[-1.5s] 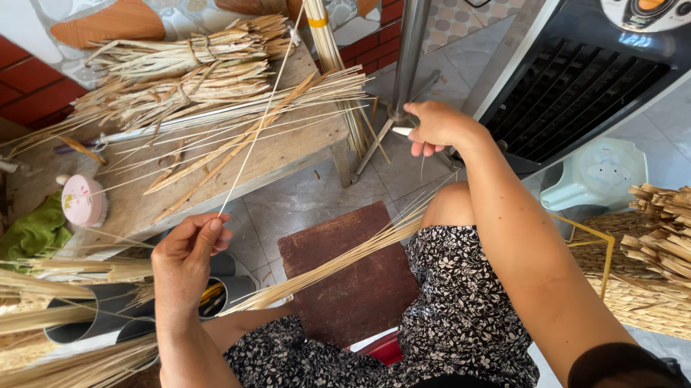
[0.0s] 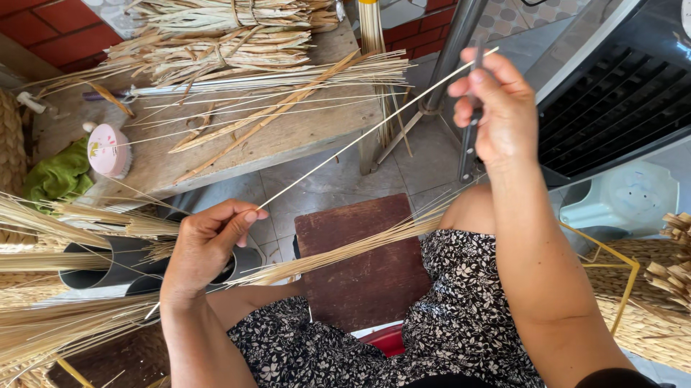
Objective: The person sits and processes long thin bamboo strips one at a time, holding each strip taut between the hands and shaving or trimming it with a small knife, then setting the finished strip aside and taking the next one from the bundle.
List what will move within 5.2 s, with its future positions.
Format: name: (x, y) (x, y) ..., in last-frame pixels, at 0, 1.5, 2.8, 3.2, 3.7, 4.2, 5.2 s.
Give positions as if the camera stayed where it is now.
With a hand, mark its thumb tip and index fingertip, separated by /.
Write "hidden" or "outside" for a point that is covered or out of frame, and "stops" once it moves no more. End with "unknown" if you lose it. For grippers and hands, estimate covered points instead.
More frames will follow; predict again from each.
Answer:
small black-handled knife: (472, 121) (499, 116) (396, 173) (373, 181) (445, 140) (483, 132) (442, 139)
long thin bamboo strip: (318, 167) (233, 151) (355, 154) (365, 144) (353, 147) (310, 143) (347, 148)
left hand: (256, 215)/(264, 215) (224, 175)/(229, 177) (329, 189)/(332, 182) (323, 194)/(328, 187) (287, 208)/(294, 202) (271, 198)/(277, 191) (286, 202)/(291, 194)
right hand: (478, 72)/(472, 57) (511, 64)/(502, 47) (384, 144)/(366, 125) (360, 173)/(345, 154) (436, 105)/(429, 85) (490, 81)/(490, 54) (438, 101)/(429, 84)

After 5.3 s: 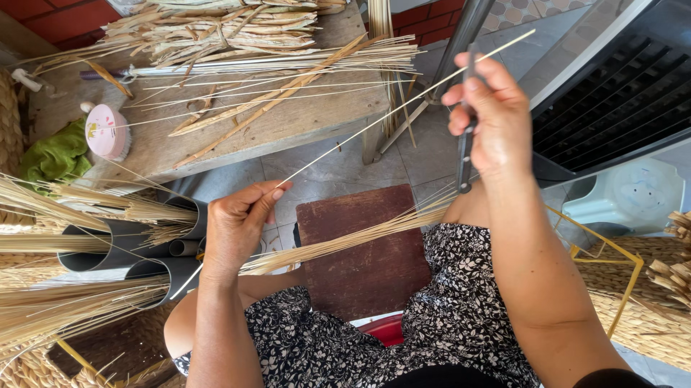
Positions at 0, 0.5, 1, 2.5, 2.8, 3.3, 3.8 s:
small black-handled knife: (469, 121) (407, 175) (391, 170) (400, 164) (441, 134) (462, 141) (386, 176)
long thin bamboo strip: (345, 141) (338, 133) (365, 131) (361, 141) (352, 140) (297, 147) (368, 137)
left hand: (283, 192)/(287, 184) (305, 180)/(310, 171) (318, 188)/(324, 180) (312, 193)/(318, 183) (285, 195)/(291, 187) (276, 189)/(283, 180) (314, 194)/(321, 189)
right hand: (471, 79)/(466, 61) (390, 143)/(380, 115) (375, 140)/(363, 125) (387, 135)/(373, 125) (438, 97)/(429, 85) (473, 85)/(467, 66) (372, 153)/(360, 140)

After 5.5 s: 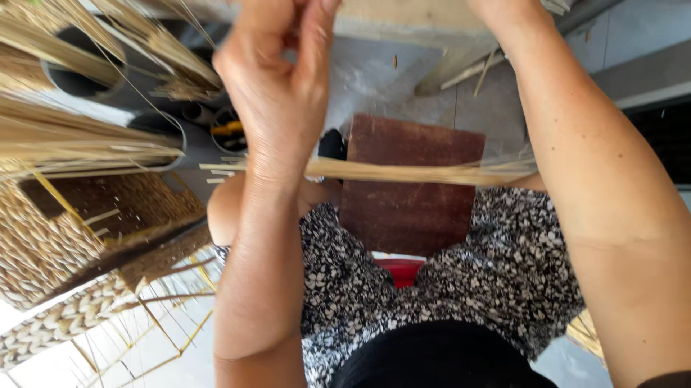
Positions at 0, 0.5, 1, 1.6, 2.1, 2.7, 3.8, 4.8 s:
small black-handled knife: hidden (447, 162) (439, 156) (460, 129) (594, 64) hidden hidden (579, 103)
long thin bamboo strip: hidden hidden hidden (462, 135) (436, 49) outside (520, 37) (488, 67)

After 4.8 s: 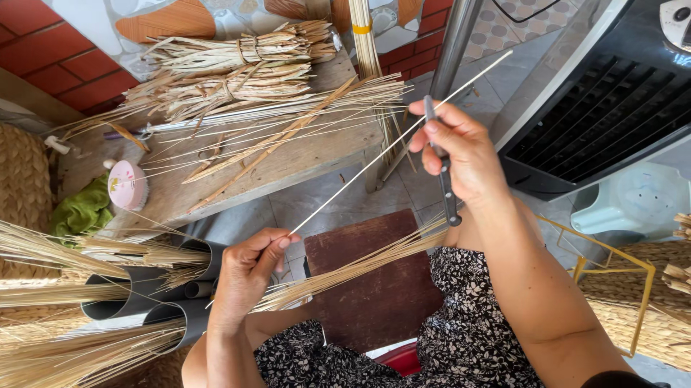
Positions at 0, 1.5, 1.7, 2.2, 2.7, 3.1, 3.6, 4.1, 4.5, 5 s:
small black-handled knife: (441, 162) (505, 131) (454, 169) (380, 220) (470, 151) (446, 178) (408, 194) (476, 154) (469, 162) (374, 239)
long thin bamboo strip: (362, 171) (361, 179) (331, 161) (360, 166) (344, 188) (337, 169) (361, 175) (334, 199) (212, 170) (256, 206)
left hand: (288, 241)/(297, 239) (284, 229)/(285, 224) (283, 216)/(286, 215) (315, 225)/(319, 222) (272, 245)/(278, 241) (288, 226)/(292, 223) (299, 229)/(303, 230) (275, 241)/(280, 241) (218, 209)/(223, 206) (290, 200)/(290, 196)
right hand: (430, 122)/(416, 108) (542, 73)/(532, 54) (449, 123)/(430, 109) (354, 198)/(335, 185) (471, 111)/(461, 90) (437, 139)/(420, 118) (391, 159)/(373, 152) (482, 108)/(471, 91) (477, 111)/(464, 97) (354, 217)/(332, 195)

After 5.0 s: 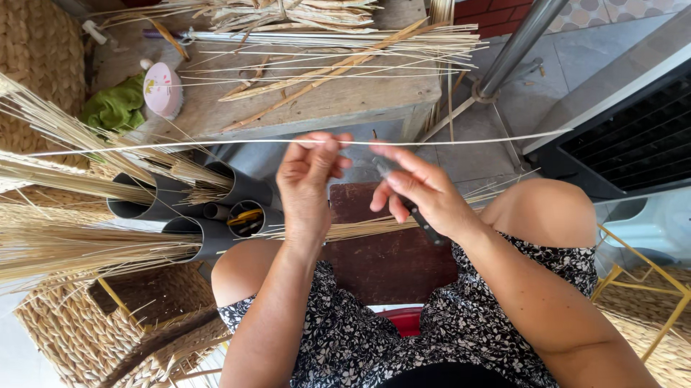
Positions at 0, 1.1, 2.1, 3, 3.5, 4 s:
small black-handled knife: (407, 202) (427, 180) (564, 137) (492, 154) (563, 140) (424, 191)
long thin bamboo strip: (294, 141) (440, 124) (307, 127) (389, 140) (301, 118) (446, 119)
left hand: (331, 142)/(331, 138) (357, 172)/(360, 165) (285, 154)/(291, 149) (321, 169)/(322, 168) (275, 154)/(276, 149) (366, 174)/(368, 166)
right hand: (392, 174)/(373, 147) (417, 147)/(401, 131) (599, 78)/(596, 55) (498, 106)/(488, 87) (600, 83)/(603, 59) (409, 156)/(393, 143)

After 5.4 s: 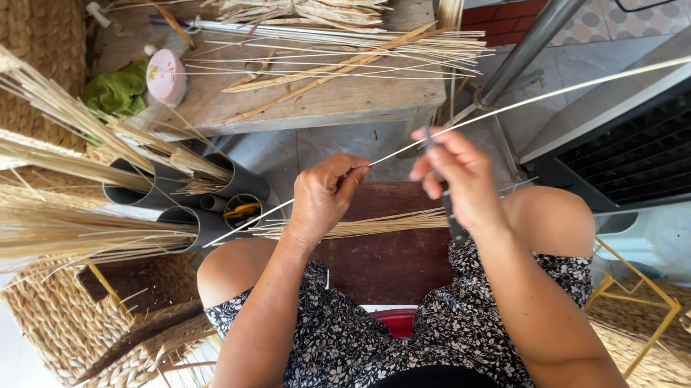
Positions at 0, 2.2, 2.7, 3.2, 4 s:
long thin bamboo strip: (443, 131) (351, 120) (363, 131) (376, 143) (429, 145)
left hand: (366, 168)/(366, 162) (350, 125)/(346, 117) unknown

